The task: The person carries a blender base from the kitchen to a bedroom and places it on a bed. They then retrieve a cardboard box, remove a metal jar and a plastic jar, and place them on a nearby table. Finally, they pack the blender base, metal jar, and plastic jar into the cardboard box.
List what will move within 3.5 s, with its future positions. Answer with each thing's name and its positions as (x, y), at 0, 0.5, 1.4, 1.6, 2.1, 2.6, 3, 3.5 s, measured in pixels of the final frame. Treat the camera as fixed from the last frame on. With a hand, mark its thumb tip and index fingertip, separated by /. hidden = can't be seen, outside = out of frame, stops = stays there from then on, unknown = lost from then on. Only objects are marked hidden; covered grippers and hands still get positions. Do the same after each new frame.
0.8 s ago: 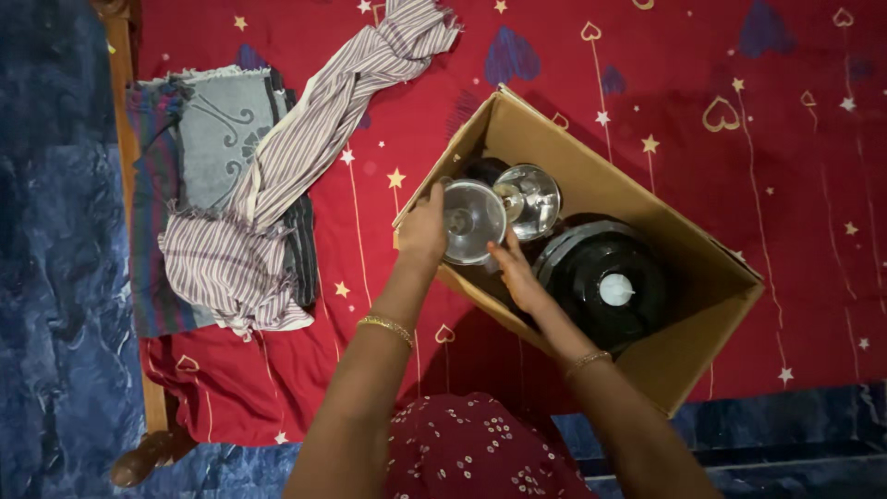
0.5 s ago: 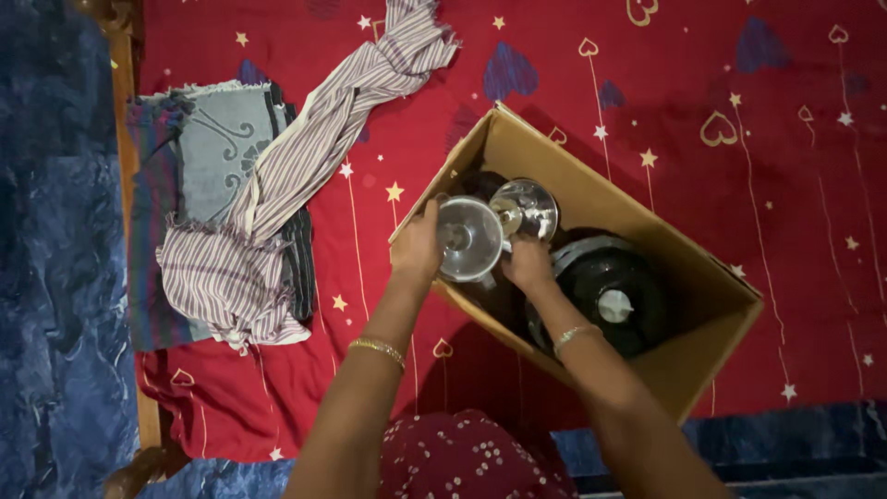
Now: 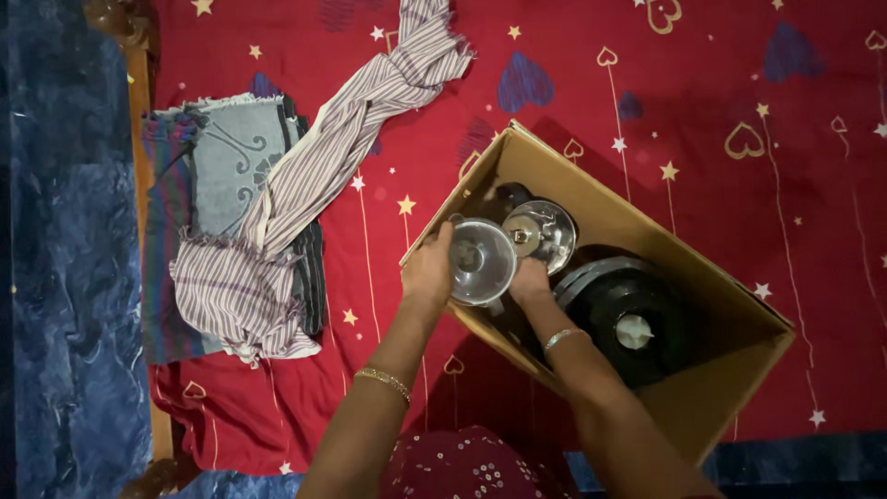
left hand: (438, 253)/(447, 228) (458, 255)/(442, 228) (455, 269)/(443, 247) (457, 271)/(449, 248) (453, 252)/(445, 235) (456, 253)/(445, 233) (438, 262)/(435, 234) (391, 333)/(393, 311)
right hand: (506, 266)/(509, 270) (514, 275)/(518, 260) (510, 276)/(529, 241) (506, 276)/(525, 246) (500, 270)/(516, 245) (501, 259)/(512, 239) (515, 255)/(529, 243) (492, 293)/(500, 273)

